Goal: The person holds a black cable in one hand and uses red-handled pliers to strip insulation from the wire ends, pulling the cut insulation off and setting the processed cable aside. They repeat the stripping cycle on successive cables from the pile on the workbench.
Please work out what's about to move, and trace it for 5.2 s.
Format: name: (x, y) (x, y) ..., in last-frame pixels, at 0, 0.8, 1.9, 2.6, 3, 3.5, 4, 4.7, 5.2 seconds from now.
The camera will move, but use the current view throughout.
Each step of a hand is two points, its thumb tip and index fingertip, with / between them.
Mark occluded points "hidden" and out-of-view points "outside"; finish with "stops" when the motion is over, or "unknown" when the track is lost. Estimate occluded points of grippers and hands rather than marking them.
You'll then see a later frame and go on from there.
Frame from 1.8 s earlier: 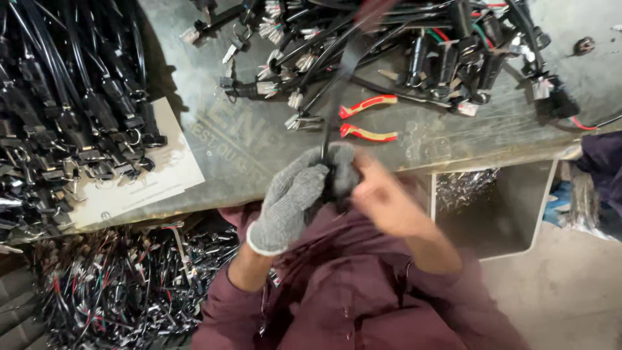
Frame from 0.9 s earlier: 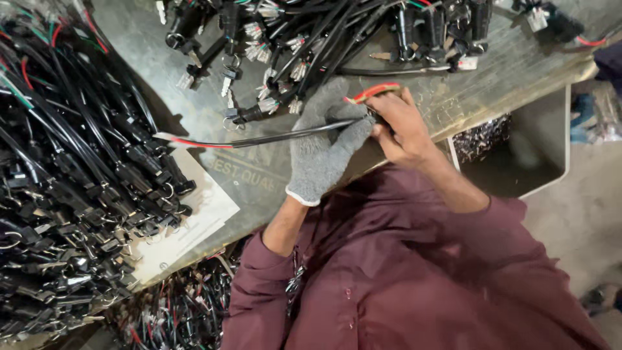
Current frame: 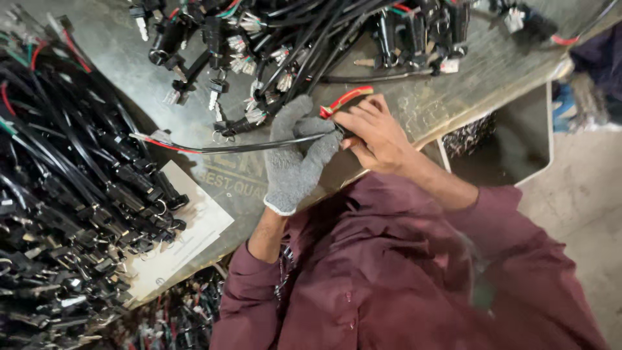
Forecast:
red and yellow handled pliers: (334, 108) (334, 108) (335, 109) (360, 146) (356, 149) (364, 156) (357, 155) (338, 125) (337, 117)
black cable with key switch: (258, 147) (277, 169) (240, 99) (354, 88) (339, 95) (347, 81) (361, 82) (195, 174) hidden
left hand: (333, 141)/(304, 104) (359, 180)/(334, 171) (313, 163)/(307, 148) (343, 194)/(318, 158) (353, 192)/(318, 142) (338, 186)/(309, 159) (358, 193)/(328, 147) (224, 169)/(173, 143) (324, 143)/(292, 109)
right hand: (343, 144)/(336, 118) (364, 166)/(359, 164) (336, 160)/(342, 107) (341, 155)/(345, 138) (349, 161)/(339, 137) (357, 167)/(358, 145) (342, 172)/(344, 149) (333, 150)/(329, 103) outside

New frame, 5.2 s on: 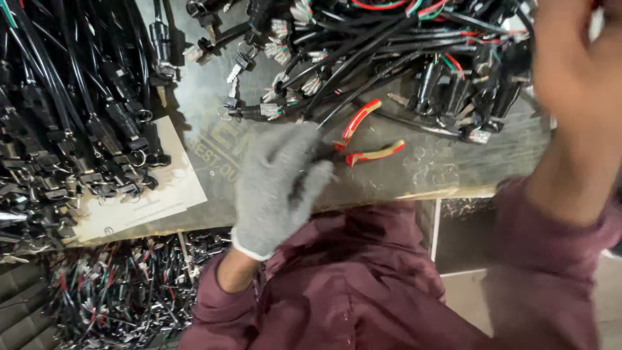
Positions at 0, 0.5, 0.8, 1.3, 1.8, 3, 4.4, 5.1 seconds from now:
red and yellow handled pliers: (351, 145) (351, 145) (351, 145) (351, 145) (351, 145) (351, 145) (359, 149) (357, 182)
black cable with key switch: hidden (361, 170) (307, 224) (462, 280) (304, 144) (212, 177) (301, 105) (379, 135)
left hand: (327, 169)/(308, 122) (334, 184)/(344, 172) (295, 234)/(322, 213) (411, 302)/(423, 282) (313, 190)/(329, 171) (334, 197)/(330, 177) (308, 194)/(309, 181) (317, 228)/(312, 203)
right hand: (518, 32)/(516, 47) (354, 247)/(324, 237) (326, 232)/(336, 222) (590, 304)/(553, 316) (347, 194)/(333, 157) (347, 185)/(337, 168) (358, 164)/(367, 132) (330, 175)/(353, 163)

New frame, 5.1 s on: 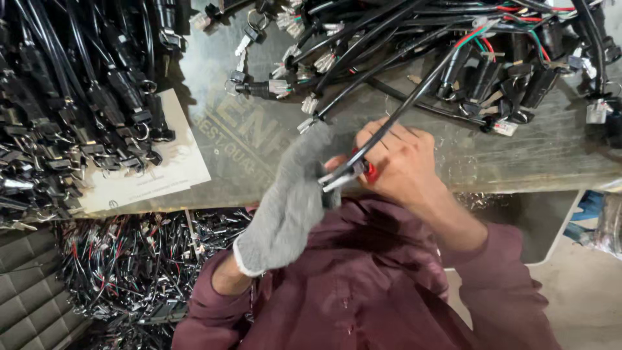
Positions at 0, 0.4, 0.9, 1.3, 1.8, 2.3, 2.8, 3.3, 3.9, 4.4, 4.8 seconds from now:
red and yellow handled pliers: (366, 168) (365, 177) (372, 179) (367, 189) (370, 188) (372, 139) (381, 130) stops
black cable with key switch: (394, 119) (373, 102) (386, 98) (403, 101) (441, 160) (227, 160) hidden hidden hidden hidden hidden
black cable with key switch: hidden hidden hidden hidden hidden hidden hidden (517, 120) (325, 180) (474, 269) (327, 81)
left hand: (321, 213)/(317, 188) (339, 202)/(325, 152) (336, 198)/(325, 162) (324, 194)/(322, 153) (345, 236)/(348, 175) (259, 173)/(235, 136) (301, 145)/(278, 105) (368, 182)/(375, 149) (305, 179)/(316, 159) (424, 291)/(440, 266) (320, 165)/(329, 140)
right hand: (339, 159)/(364, 148) (352, 183)/(355, 157) (356, 186)/(366, 160) (348, 192)/(366, 171) (346, 186)/(353, 170) (353, 162)/(376, 126) (485, 0)/(479, 13) (488, 151)/(439, 173) (337, 199)/(339, 177) (548, 293)/(531, 291) (412, 129)/(418, 77)

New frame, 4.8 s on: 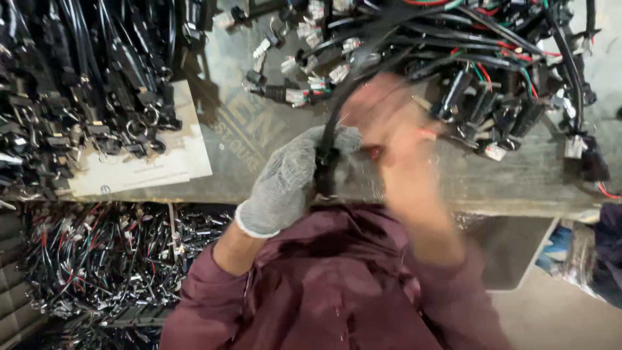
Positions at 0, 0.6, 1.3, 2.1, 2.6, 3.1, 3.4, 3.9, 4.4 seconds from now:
red and yellow handled pliers: (381, 144) (381, 144) (381, 144) (381, 144) (381, 144) (398, 150) (372, 175) (369, 180) (368, 181)
black cable with key switch: (342, 92) (217, 170) (232, 128) (319, 105) (347, 95) (382, 119) (409, 147) (411, 147) (404, 113)
left hand: (327, 170)/(337, 147) (322, 192)/(313, 178) (348, 184)/(328, 148) (362, 212)/(371, 176) (346, 181)/(353, 160) (329, 182)/(337, 163) (326, 198)/(336, 181) (310, 198)/(323, 190) (341, 208)/(332, 157)
right hand: (417, 144)/(426, 99) (343, 195)/(347, 153) (353, 187)/(358, 165) (356, 199)/(335, 182) (353, 184)/(360, 153) (369, 174)/(393, 146) (357, 183)/(360, 160) (348, 172)/(365, 163) (354, 188)/(360, 165)

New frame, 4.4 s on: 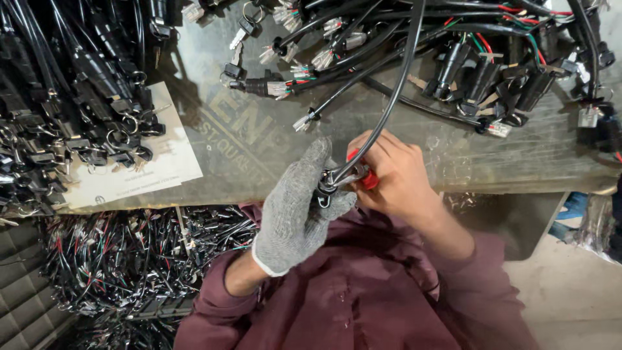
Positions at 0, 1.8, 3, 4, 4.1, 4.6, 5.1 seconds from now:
red and yellow handled pliers: (363, 170) (379, 122) stops
white sheet of paper: (142, 160) (142, 160) (142, 160) (150, 154) (155, 155) (237, 303) outside
left hand: (336, 201)/(321, 151) (2, 141)/outside (209, 198)/(175, 184) (149, 175)/(137, 179) (149, 175)/(137, 178) (170, 188)/(160, 189) (255, 187)/(247, 162)
right hand: (351, 177)/(354, 154) (327, 152)/(372, 110) (242, 187)/(251, 174) (194, 201)/(167, 164) (197, 200)/(172, 166) (339, 270)/(318, 252) outside

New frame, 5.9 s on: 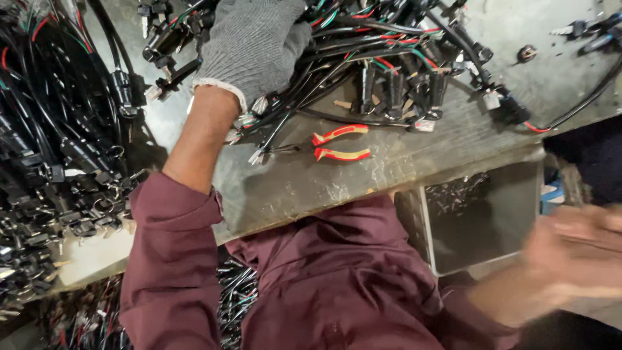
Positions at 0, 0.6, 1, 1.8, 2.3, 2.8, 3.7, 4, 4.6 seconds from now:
black cable with key switch: hidden (255, 21) (302, 140) (288, 224) hidden hidden hidden (278, 196) (215, 174)
left hand: (305, 30)/(303, 3) (248, 60)/(255, 80) (304, 220)/(309, 206) (284, 225)/(280, 202) (304, 128)/(299, 102) (302, 119)/(293, 88) (295, 149)/(279, 112) (278, 190)/(260, 152) (302, 202)/(302, 207)
right hand: outside/(611, 210) (433, 190)/(397, 175) (332, 199)/(327, 211) (315, 256)/(312, 214) (334, 156)/(317, 193) (271, 213)/(258, 175) (269, 216)/(262, 191) (279, 218)/(280, 190) (307, 204)/(300, 204)

